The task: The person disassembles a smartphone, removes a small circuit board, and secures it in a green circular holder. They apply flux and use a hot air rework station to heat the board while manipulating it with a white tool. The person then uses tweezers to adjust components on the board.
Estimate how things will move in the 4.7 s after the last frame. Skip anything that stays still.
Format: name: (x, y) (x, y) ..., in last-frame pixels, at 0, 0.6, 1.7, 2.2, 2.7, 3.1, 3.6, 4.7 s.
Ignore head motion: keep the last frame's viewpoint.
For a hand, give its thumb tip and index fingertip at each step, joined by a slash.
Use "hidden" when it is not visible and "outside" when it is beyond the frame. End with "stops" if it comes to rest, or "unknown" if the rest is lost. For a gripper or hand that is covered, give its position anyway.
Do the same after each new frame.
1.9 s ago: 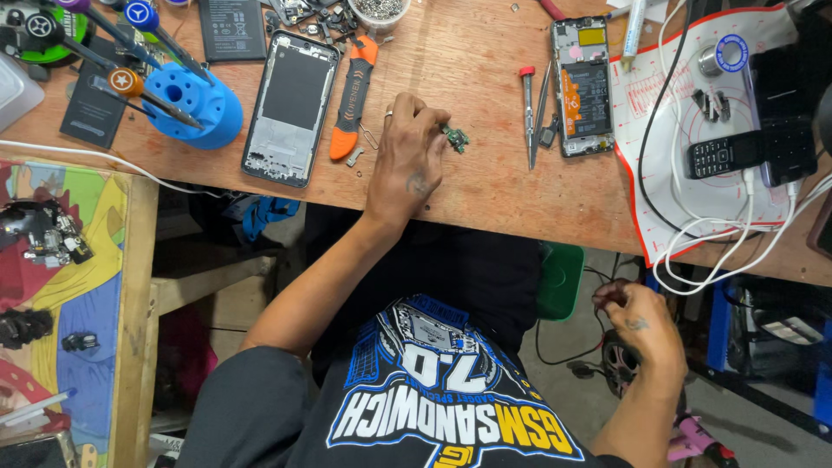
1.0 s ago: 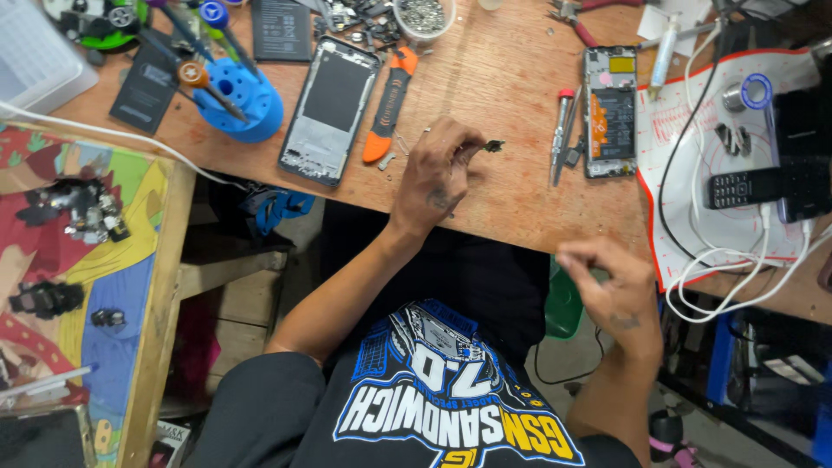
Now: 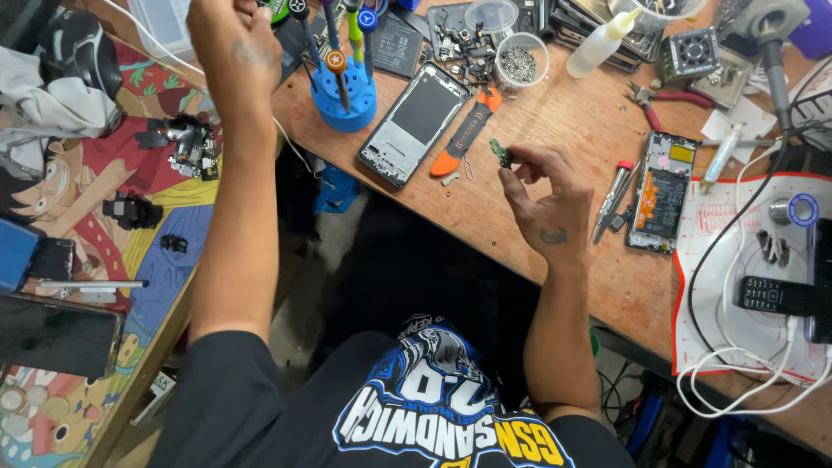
small green circuit board: (501, 153) (487, 147) (484, 142) (487, 143) (521, 147) (595, 178) (576, 201) (547, 183)
green circular board holder: (270, 10) (287, 7) hidden hidden (395, 31) (548, 183) (551, 188) (557, 184)
left hand: (269, 7)/outside outside/(261, 7) (292, 22)/(278, 6) unknown
right hand: (506, 171)/(515, 149) (489, 161)/(499, 138) (484, 159)/(495, 136) (486, 160)/(497, 137) (524, 166)/(535, 145) (588, 197)/(606, 179) (565, 206)/(579, 186) (530, 218)/(598, 160)

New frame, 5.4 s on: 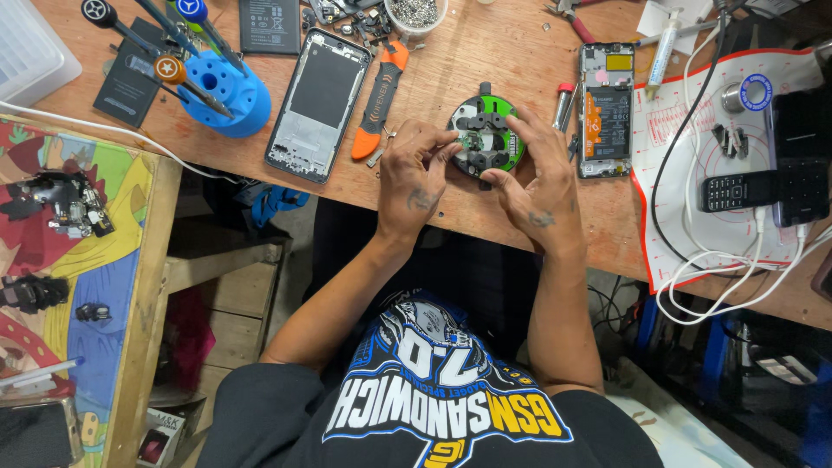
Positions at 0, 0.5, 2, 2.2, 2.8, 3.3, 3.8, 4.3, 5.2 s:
small green circuit board: (469, 140) (469, 140) (470, 140) (470, 138) (470, 139) (471, 139) (453, 139) (457, 148) (486, 147)
left hand: (459, 144)/(458, 134) (460, 146)/(458, 134) (457, 146)/(456, 131) (455, 144)/(455, 133) (452, 144)/(455, 134) (454, 145)/(457, 135) (452, 136)/(449, 136) (449, 127)/(450, 134) (475, 150)/(483, 135)
right hand: (478, 179)/(512, 118) (450, 186)/(506, 114) (469, 189)/(510, 121) (477, 186)/(508, 123) (481, 186)/(506, 123) (486, 186)/(510, 124) (481, 167)/(514, 119) (463, 161)/(472, 142) (483, 165)/(489, 128)

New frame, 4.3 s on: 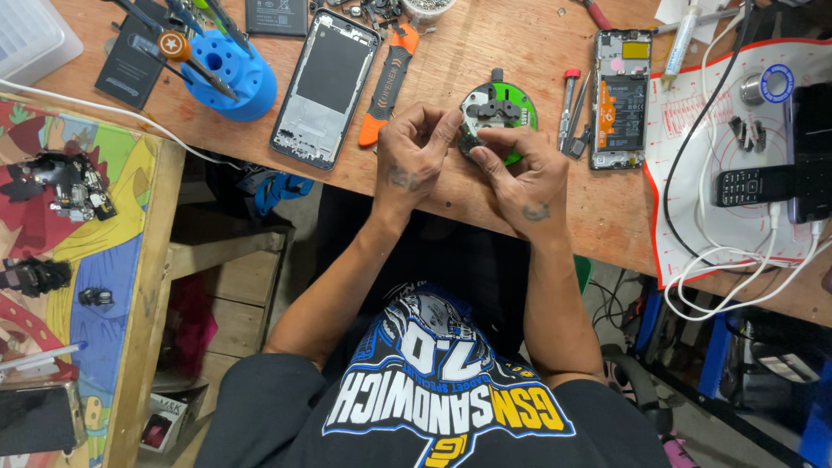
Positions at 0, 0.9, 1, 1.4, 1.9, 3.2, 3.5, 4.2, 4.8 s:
small green circuit board: (468, 138) (501, 134) (500, 135) (531, 120) (524, 126) (528, 126) (527, 126) (523, 124) (525, 119)
left hand: (461, 115)/(461, 123) (487, 140)/(496, 124) (494, 139)/(500, 120) (505, 180)/(490, 124) (499, 181)/(481, 120) (525, 181)/(482, 112) (502, 179)/(481, 110) (495, 183)/(481, 111) (482, 171)/(484, 83)
right hand: (473, 151)/(484, 131) (495, 156)/(501, 117) (507, 144)/(507, 127) (534, 128)/(542, 128) (533, 135)/(542, 124) (528, 133)/(542, 123) (528, 133)/(542, 123) (531, 138)/(538, 118) (487, 184)/(514, 182)

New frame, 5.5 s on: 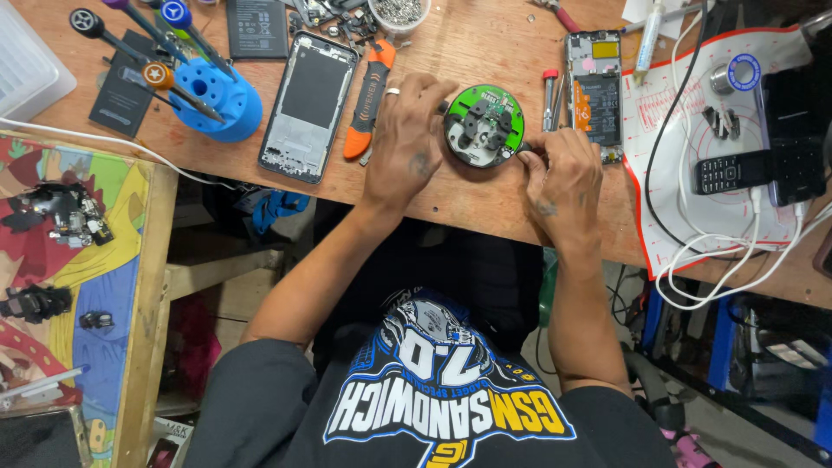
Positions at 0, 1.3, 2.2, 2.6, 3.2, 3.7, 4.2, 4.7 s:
green circular board holder: (484, 126) (472, 135) (462, 137) stops
flux syringe: (647, 39) (647, 39) (647, 39) (647, 39) (647, 39) (654, 21) (633, 30) (535, 75)
left hand: (435, 119)/(450, 86) (421, 118)/(439, 92) (648, 323)/(670, 284) (591, 268)/(619, 249) (573, 197)/(604, 148) (500, 161)/(472, 101) (491, 171)/(457, 97) (463, 169)/(456, 91)
right hand: (523, 155)/(531, 150) (511, 160)/(516, 146) (484, 97)/(500, 106) (487, 47)/(502, 56) (503, 43)/(526, 55) (647, 37)/(661, 17) (634, 47)/(651, 28) (577, 56)/(538, 55)

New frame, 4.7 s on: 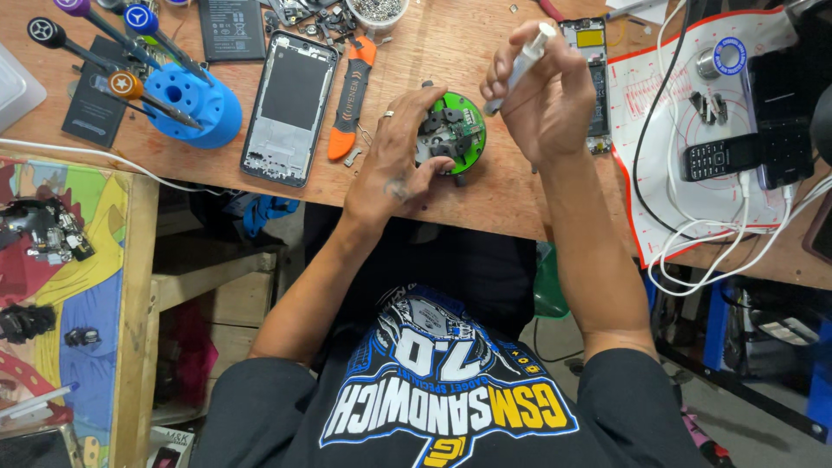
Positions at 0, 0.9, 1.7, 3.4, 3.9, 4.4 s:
flux syringe: (520, 68) (527, 78) (536, 60) (498, 82) stops
left hand: (452, 166)/(441, 86) (473, 187)/(446, 85) (498, 183)/(442, 92) (474, 152)/(436, 88) (463, 141)/(436, 95) (478, 159)/(434, 87)
right hand: (562, 46)/(523, 46) (551, 38)/(522, 74) (561, 40)/(548, 8) (638, 15)/(647, 4) (652, 9)/(652, 2) (623, 0)/outside

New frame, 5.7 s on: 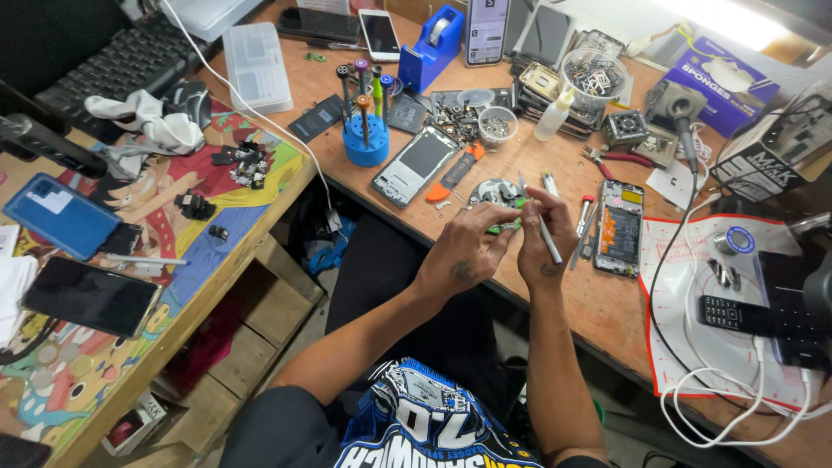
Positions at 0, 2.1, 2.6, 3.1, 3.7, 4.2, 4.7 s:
green circular board holder: (497, 204) (497, 204) (497, 204) (497, 204) (497, 204) (507, 159) (507, 164)
slim silver-white precision knife: (543, 231) outside outside outside (675, 43) (585, 178) (564, 186)
left hand: (512, 231)/(517, 213) outside unknown
right hand: (528, 204)/(530, 194) outside outside outside (643, 19)/outside (565, 169)/(566, 157) (548, 179)/(540, 178)

